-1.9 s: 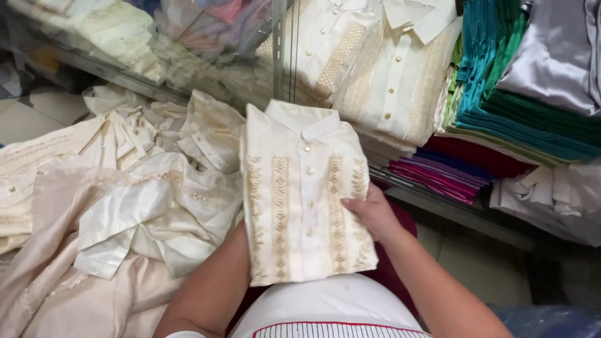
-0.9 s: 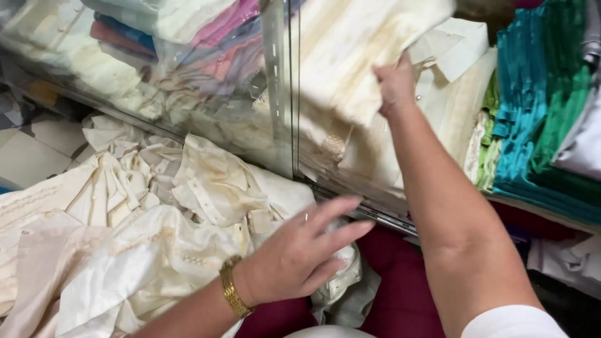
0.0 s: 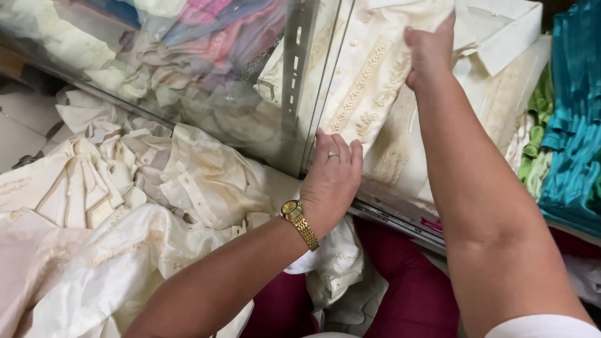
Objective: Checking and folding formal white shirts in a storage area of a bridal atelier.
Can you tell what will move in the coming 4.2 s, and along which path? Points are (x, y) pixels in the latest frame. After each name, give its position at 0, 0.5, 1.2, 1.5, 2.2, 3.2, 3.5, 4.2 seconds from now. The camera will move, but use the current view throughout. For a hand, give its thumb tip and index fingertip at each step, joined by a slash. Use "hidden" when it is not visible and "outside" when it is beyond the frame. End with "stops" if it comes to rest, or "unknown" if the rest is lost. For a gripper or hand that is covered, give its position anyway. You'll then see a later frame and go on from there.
folded cream shirt with gold leaf embroidery: (366, 66) (332, 75) (339, 77) (374, 210) stops
left hand: (351, 168)/(356, 141) (344, 179)/(351, 146) (343, 176)/(351, 144) (340, 200)/(362, 176) (393, 89)/(383, 46) (286, 315)/(287, 288) (292, 301)/(293, 275) (289, 303)/(291, 282)
right hand: (409, 33)/(435, 4) (298, 70)/(308, 33) (308, 58)/(312, 43) (373, 103)/(382, 68) (427, 169)/(442, 143) (414, 301)/(420, 277) (422, 292)/(430, 271) (421, 300)/(433, 278)

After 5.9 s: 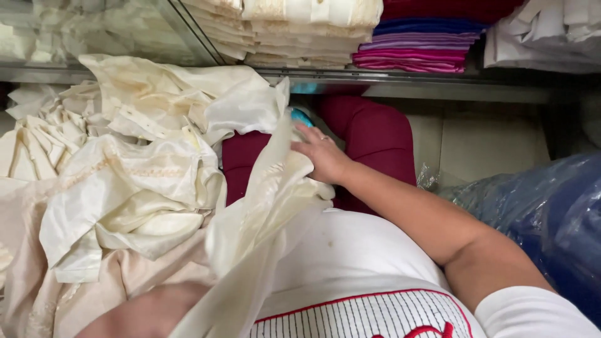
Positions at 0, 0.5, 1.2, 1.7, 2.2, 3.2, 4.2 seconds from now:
loose ivory satin shirt with peach embroidery: (268, 207) (230, 98) (323, 136) (307, 136) (302, 146) (308, 160) (318, 162)
right hand: (307, 177)/(286, 141) (424, 37)/(424, 27) (373, 161)/(381, 134) (413, 142)/(417, 143) (525, 97)/(516, 102) (352, 152)/(354, 147) (353, 151)/(354, 145)

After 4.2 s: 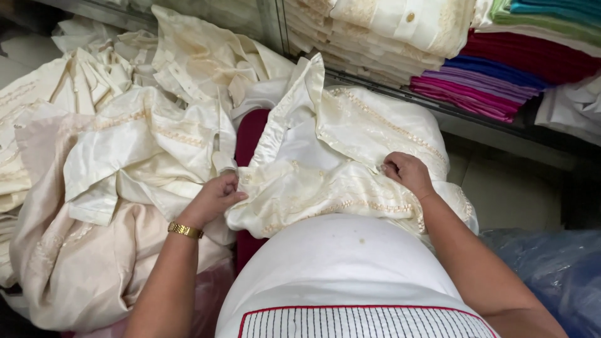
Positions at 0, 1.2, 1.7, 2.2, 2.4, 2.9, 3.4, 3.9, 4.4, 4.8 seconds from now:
loose ivory satin shirt with peach embroidery: (347, 169) (332, 164) (336, 163) (358, 167) (357, 170) (338, 156) (361, 170) (348, 161) (342, 157) (352, 160)
left hand: (245, 195)/(238, 192) (230, 194)/(224, 191) (242, 208)/(242, 188) (239, 203)/(238, 206) (244, 213)/(248, 207) (208, 155)/(200, 171) (258, 185)/(254, 175) (256, 175)/(257, 172) (261, 160)/(264, 161) (268, 158)/(272, 159)
right hand: (383, 168)/(385, 162) (379, 148)/(376, 144) (313, 101)/(314, 87) (286, 147)/(301, 103) (280, 173)/(261, 152) (296, 119)/(297, 121) (317, 159)/(313, 151) (295, 152)/(291, 146) (279, 152)/(276, 150) (278, 156)/(277, 154)

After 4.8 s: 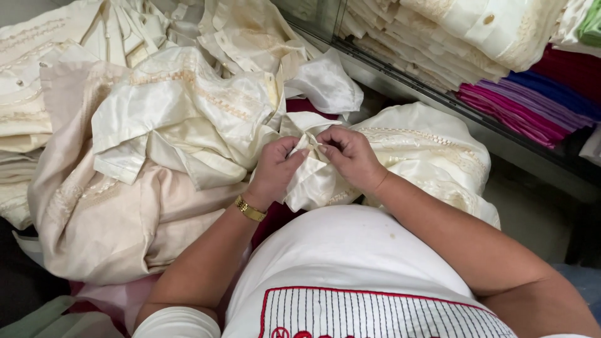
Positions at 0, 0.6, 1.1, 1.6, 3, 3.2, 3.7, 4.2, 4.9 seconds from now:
loose ivory satin shirt with peach embroidery: (394, 164) (394, 164) (395, 163) (399, 162) (375, 162) (382, 156) (382, 154) (376, 157) (387, 159)
left hand: (306, 147)/(310, 149) (315, 155)/(315, 154) (318, 156)/(316, 161) (308, 150)/(307, 148) (263, 142)/(262, 145) (259, 140)/(259, 141) (263, 141)/(262, 143) (263, 154)/(260, 153) (304, 169)/(305, 165)
right hand: (318, 147)/(316, 145) (319, 158)/(316, 156) (319, 166)/(319, 157) (323, 166)/(323, 149) (311, 152)/(312, 148) (308, 154)/(309, 153) (310, 155)/(312, 152) (306, 162)/(306, 160) (309, 159)/(311, 156)

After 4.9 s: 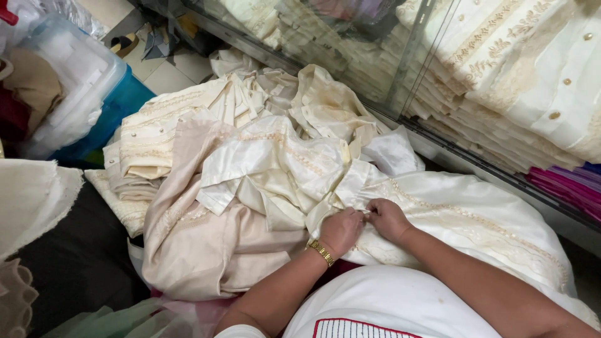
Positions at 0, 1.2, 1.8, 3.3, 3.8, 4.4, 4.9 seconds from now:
loose ivory satin shirt with peach embroidery: (446, 225) (445, 226) (443, 223) (439, 231) (423, 224) (425, 226) (435, 226)
left hand: (362, 223)/(363, 219) (361, 228)/(363, 216) (358, 227)/(361, 200) (354, 211)/(352, 191) (321, 174)/(317, 170) (308, 186)/(306, 188) (312, 190)/(307, 189)
right hand: (366, 215)/(368, 213) (367, 227)/(368, 220) (364, 220)/(366, 218) (463, 245)/(470, 229) (516, 273)/(523, 276) (443, 235)/(444, 226) (384, 226)/(387, 226)

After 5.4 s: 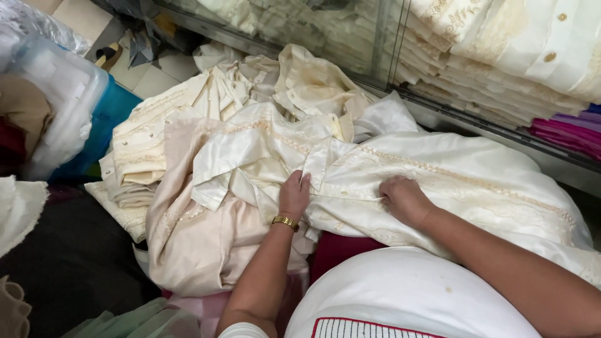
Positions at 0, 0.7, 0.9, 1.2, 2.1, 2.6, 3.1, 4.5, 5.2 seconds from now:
right hand: (382, 204)/(384, 203) (378, 211)/(382, 210) (379, 208)/(385, 208) (383, 204)/(383, 204) (383, 212)/(383, 209) (379, 221)/(378, 216) (377, 221)/(381, 221) (387, 206)/(379, 201) (474, 233)/(474, 220)

